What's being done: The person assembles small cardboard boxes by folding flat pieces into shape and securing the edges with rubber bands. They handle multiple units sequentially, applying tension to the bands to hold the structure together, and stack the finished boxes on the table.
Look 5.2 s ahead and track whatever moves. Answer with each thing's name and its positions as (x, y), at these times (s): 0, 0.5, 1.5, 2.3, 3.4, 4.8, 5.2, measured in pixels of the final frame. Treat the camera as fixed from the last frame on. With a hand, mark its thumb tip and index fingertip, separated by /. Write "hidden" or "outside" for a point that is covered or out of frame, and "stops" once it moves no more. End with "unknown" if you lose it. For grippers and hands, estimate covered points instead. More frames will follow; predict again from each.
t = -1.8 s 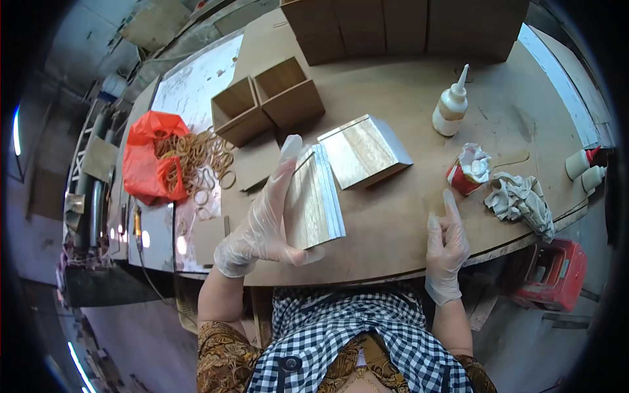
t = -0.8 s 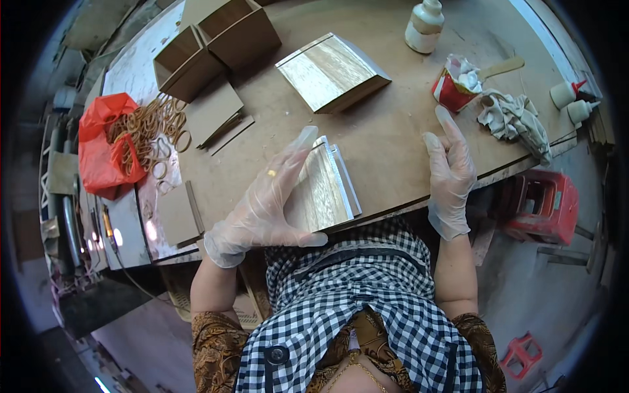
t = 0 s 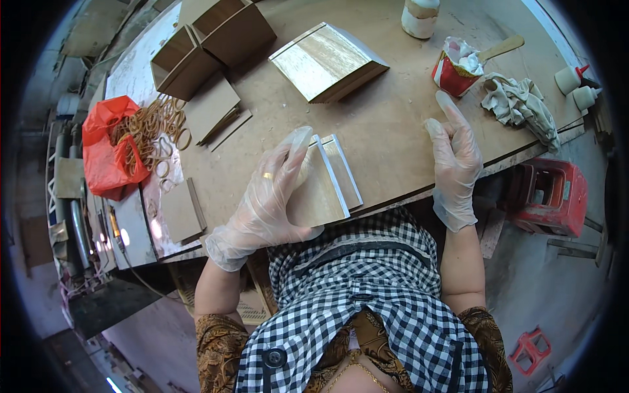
grooved light wooden panel: (314, 187) (277, 198) (244, 208) (258, 203) stops
grooved light wooden panel: (343, 174) (343, 174) (350, 158) (374, 144) (379, 140) (395, 147) (395, 147)
grooved light wooden panel: hidden hidden hidden (305, 186) (308, 185) (338, 173) (338, 173)
square brown board: (181, 211) (181, 211) (181, 211) (181, 211) (185, 210) (237, 142) (232, 91)
left hand: (311, 229)/(303, 143) (285, 243)/(270, 153) (255, 245)/(234, 167) (228, 251)/(190, 177) (198, 246)/(172, 181) (231, 219)/(220, 207) (229, 226)/(224, 224)
right hand: (432, 127)/(444, 99) (439, 124)/(448, 97) (305, 219)/(292, 194) (351, 205)/(348, 187) (325, 223)/(281, 143) (245, 132)/(213, 99) (256, 76)/(236, 72)

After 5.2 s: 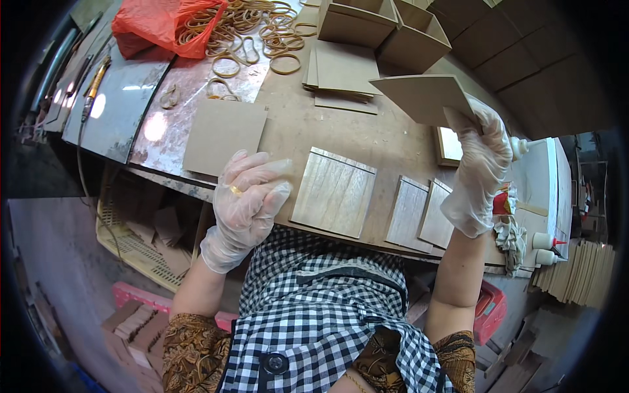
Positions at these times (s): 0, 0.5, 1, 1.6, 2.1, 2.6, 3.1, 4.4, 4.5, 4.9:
square brown board: (425, 100) (412, 135) (446, 157) (491, 182) (478, 234) (479, 227) (473, 225) (102, 196) (97, 160) (136, 81)
yellow-handled air gun: (97, 80) (97, 80) (90, 85) (77, 101) (156, 199) (170, 251) (180, 329) (69, 249) (71, 250) (88, 220)
left hand: (283, 192)/(281, 186) (172, 155)/(159, 144) (88, 94)/(90, 94) (84, 124)/(86, 119) (178, 246)/(169, 234) (181, 288)/(173, 283) (196, 347)/(195, 337) (90, 277)/(93, 263) (91, 282)/(94, 267) (101, 241)/(104, 237)
right hand: (453, 116)/(455, 103) (440, 169)/(453, 136) (461, 204)/(473, 187) (501, 211)/(522, 197) (489, 243)/(509, 227) (492, 232)/(506, 215) (488, 227)/(502, 210) (117, 171)/(116, 168) (116, 149)/(114, 147) (148, 61)/(142, 52)

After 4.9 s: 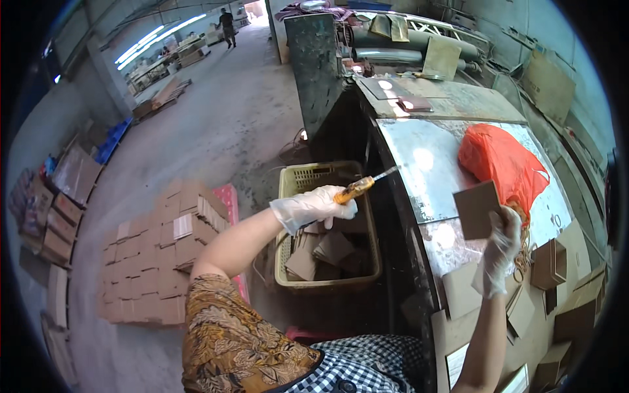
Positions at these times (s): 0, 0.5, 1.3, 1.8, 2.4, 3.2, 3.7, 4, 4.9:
square brown board: (479, 210) (536, 319) (519, 372) (503, 369) (498, 363) (493, 364) (500, 366) (500, 362) (504, 361)
yellow-handled air gun: (356, 189) (346, 216) (336, 240) stops
grooved light wooden panel: (518, 380) (518, 380) (518, 380) (518, 380) (518, 380) (518, 380) (518, 380) (518, 380) (511, 391)
left hand: (355, 214)/(353, 214) (346, 215)/(324, 201) (435, 378)/(479, 345) (455, 376)/(485, 343) (462, 356)/(477, 343) (455, 364)/(469, 361) (508, 309)/(524, 293) (529, 362)/(526, 344) (514, 381)/(507, 371)
right hand: (494, 215)/(498, 208) (551, 316)/(556, 319) outside/(516, 389) (494, 387)/(505, 380) (493, 386)/(504, 375) (486, 392)/(500, 375) (492, 384)/(507, 367) (493, 378)/(504, 366) (493, 375)/(511, 361)

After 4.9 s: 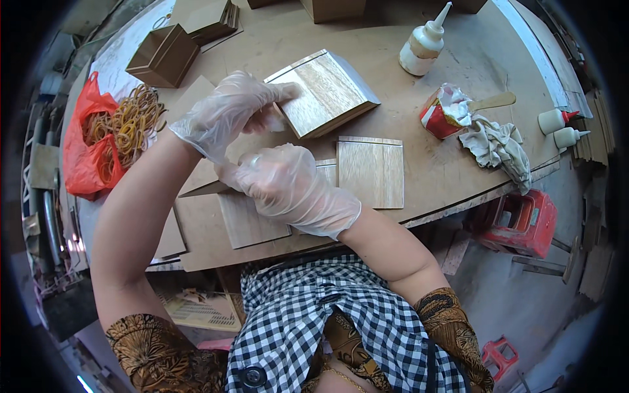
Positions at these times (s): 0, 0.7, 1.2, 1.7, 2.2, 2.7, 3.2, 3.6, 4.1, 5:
grooved light wooden panel: (371, 173) (371, 173) (371, 173) (371, 173) (371, 173) (371, 173) (371, 173) (371, 173) (371, 176) (391, 178)
square brown board: (206, 189) (208, 190) (218, 185) (222, 183) (216, 186) (217, 188) (217, 191) (224, 183) stops
grooved light wooden panel: (316, 93) (306, 61) (147, 209) (185, 217) (194, 221) (199, 220) (204, 222) (203, 225) (203, 225) hidden
left hand: (297, 94)/(273, 116) (291, 36)/(296, 48) (131, 204)/(124, 184) (177, 215)/(166, 193) (191, 224)/(178, 196) (205, 223)/(193, 190) (206, 225)/(190, 193) (186, 245)/(128, 217) (347, 237)/(354, 156) (369, 199)/(401, 124)
right hand: (248, 178)/(215, 161) (244, 178)/(223, 170) (261, 171)/(227, 165) (265, 171)/(243, 164) (266, 173)/(228, 166) (263, 173)/(232, 164) (263, 177)/(223, 165) (307, 167)/(310, 107) (412, 215)/(420, 200) (381, 238)/(385, 222)

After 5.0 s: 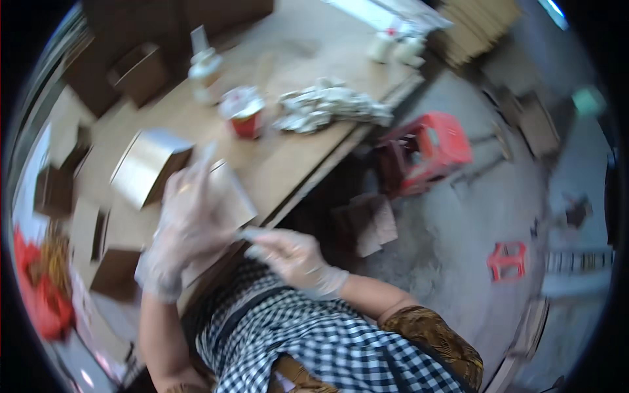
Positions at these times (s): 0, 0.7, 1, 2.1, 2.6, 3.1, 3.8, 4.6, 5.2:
grooved light wooden panel: (152, 288) (152, 288) (152, 288) (152, 288) (152, 288) (152, 288) (143, 291) (149, 290) (162, 304)
grooved light wooden panel: (226, 198) hidden hidden (151, 254) (158, 258) (168, 256) (158, 263) (177, 264) (185, 273)
square brown board: (118, 274) (118, 274) (118, 274) (118, 274) (118, 274) (118, 274) (115, 267) (127, 268) (142, 276)
grooved light wooden panel: hidden hidden hidden (116, 310) (117, 309) (122, 309) (116, 309) (117, 311) (133, 318)
left hand: (228, 226)/(208, 151) (277, 252)/(222, 173) (291, 257)/(226, 193) (100, 312)/(98, 285) (109, 308)/(116, 278) (117, 304)/(120, 281) (118, 304)/(113, 282) (112, 307)/(117, 278) (128, 306)/(136, 284)
right hand: (256, 253)/(251, 237) (269, 270)/(255, 207) (267, 257)/(257, 221) (171, 265)/(169, 252) (179, 277)/(170, 251) (193, 279)/(181, 264) (187, 279)/(168, 269) (197, 283)/(182, 270) (200, 290)/(184, 267)

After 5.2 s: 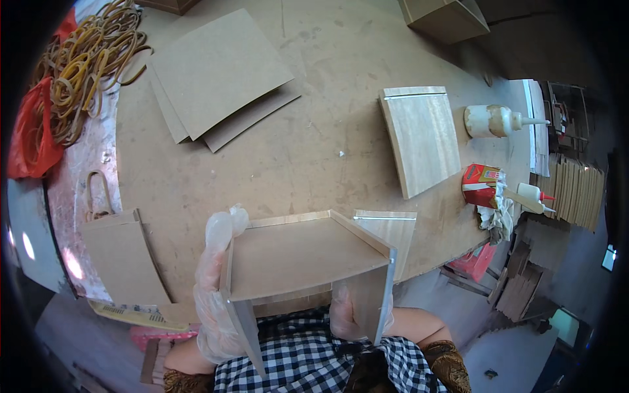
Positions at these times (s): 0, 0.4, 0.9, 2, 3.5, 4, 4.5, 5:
grooved light wooden panel: (290, 294) (291, 293) (292, 292) (314, 309) stops
grooved light wooden panel: (366, 285) (374, 288) (352, 281) (364, 285) stops
grooved light wooden panel: (390, 241) (390, 241) (390, 241) (390, 241) (448, 309) (446, 316) (444, 314) (470, 341)
square brown board: (303, 257) (306, 262) (293, 255) (343, 319) stops
grooved light wooden panel: (243, 309) (244, 315) (242, 315) (263, 332) stops
left hand: (228, 276)/(234, 223) (227, 273)/(231, 229) (219, 295)/(215, 230) (372, 288)/(421, 240) (435, 354)/(473, 259) (423, 361)/(461, 260) (430, 355)/(458, 255) (430, 344)/(446, 264)
right hand: (331, 287)/(343, 260) (331, 291)/(336, 275) (331, 288)/(342, 255) (396, 293)/(405, 281) (407, 342)/(457, 280) (405, 354)/(458, 284) (409, 352)/(451, 272) (458, 355)/(475, 290)

